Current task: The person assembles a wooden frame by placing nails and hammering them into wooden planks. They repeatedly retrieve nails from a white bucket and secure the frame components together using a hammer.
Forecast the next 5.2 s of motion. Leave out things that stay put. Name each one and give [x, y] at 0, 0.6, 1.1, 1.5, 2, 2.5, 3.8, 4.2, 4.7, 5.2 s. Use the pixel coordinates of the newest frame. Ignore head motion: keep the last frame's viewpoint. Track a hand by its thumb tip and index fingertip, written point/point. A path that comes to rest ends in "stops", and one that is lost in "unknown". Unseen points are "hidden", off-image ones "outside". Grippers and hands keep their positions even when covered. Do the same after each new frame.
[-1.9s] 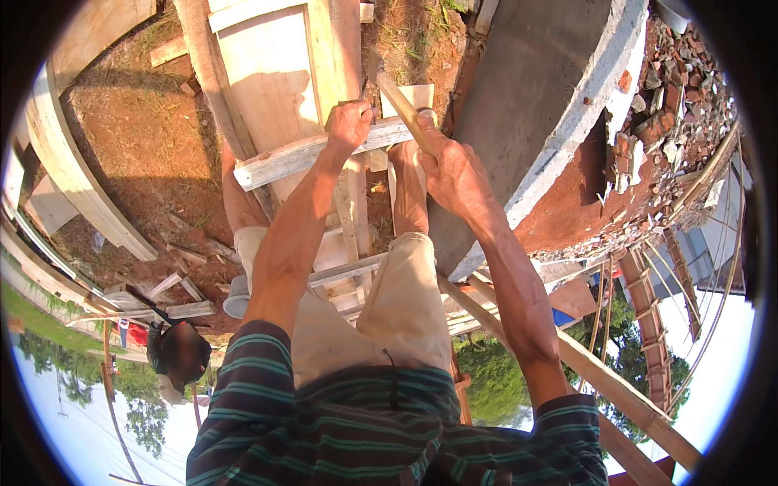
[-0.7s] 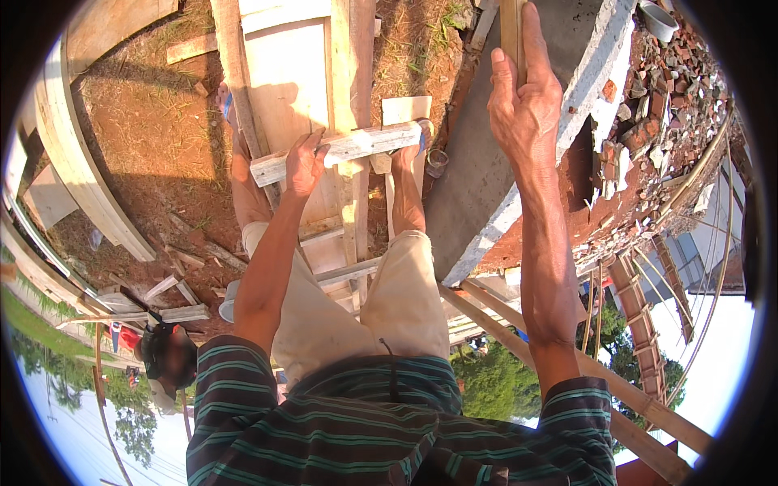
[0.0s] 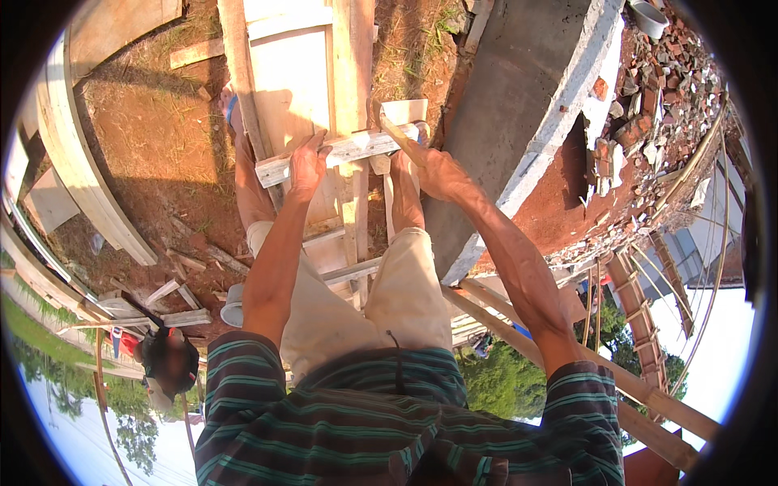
wooden-handled hammer: [402, 139] [398, 95] [425, 54] [408, 139] [371, 225] [358, 72] outside outside hidden hidden
small metal nail: hidden hidden hidden hidden hidden [207, 74] outside outside outside outside
left hand: [327, 150]/[325, 132] [327, 151]/[324, 132] [327, 146]/[322, 128] [320, 146]/[320, 129] [259, 142]/[245, 106] [202, 81]/[214, 65] outside outside outside outside
right hand: [425, 155]/[420, 121] [436, 138]/[427, 97] [448, 111]/[450, 74] [424, 174]/[416, 135] [370, 265]/[376, 241] [346, 216]/[377, 153] outside outside unknown

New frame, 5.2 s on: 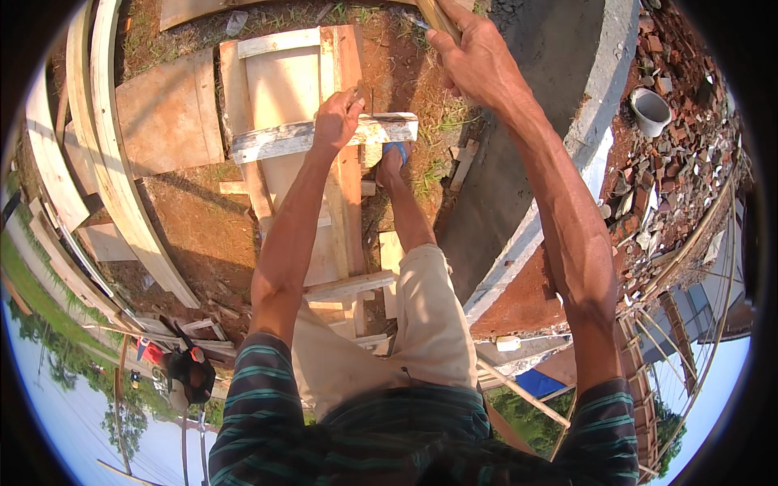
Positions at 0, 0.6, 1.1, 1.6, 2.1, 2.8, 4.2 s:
wooden-handled hammer: [433, 12] outside outside outside outside [391, 97] [420, 122]
left hand: [357, 103]/[353, 90] [306, 108]/[294, 84] [306, 108]/[298, 83] stops
right hand: [446, 59]/[437, 40] outside outside [456, 7]/outside [455, 20]/outside [424, 118]/[418, 89] [438, 140]/[436, 122]

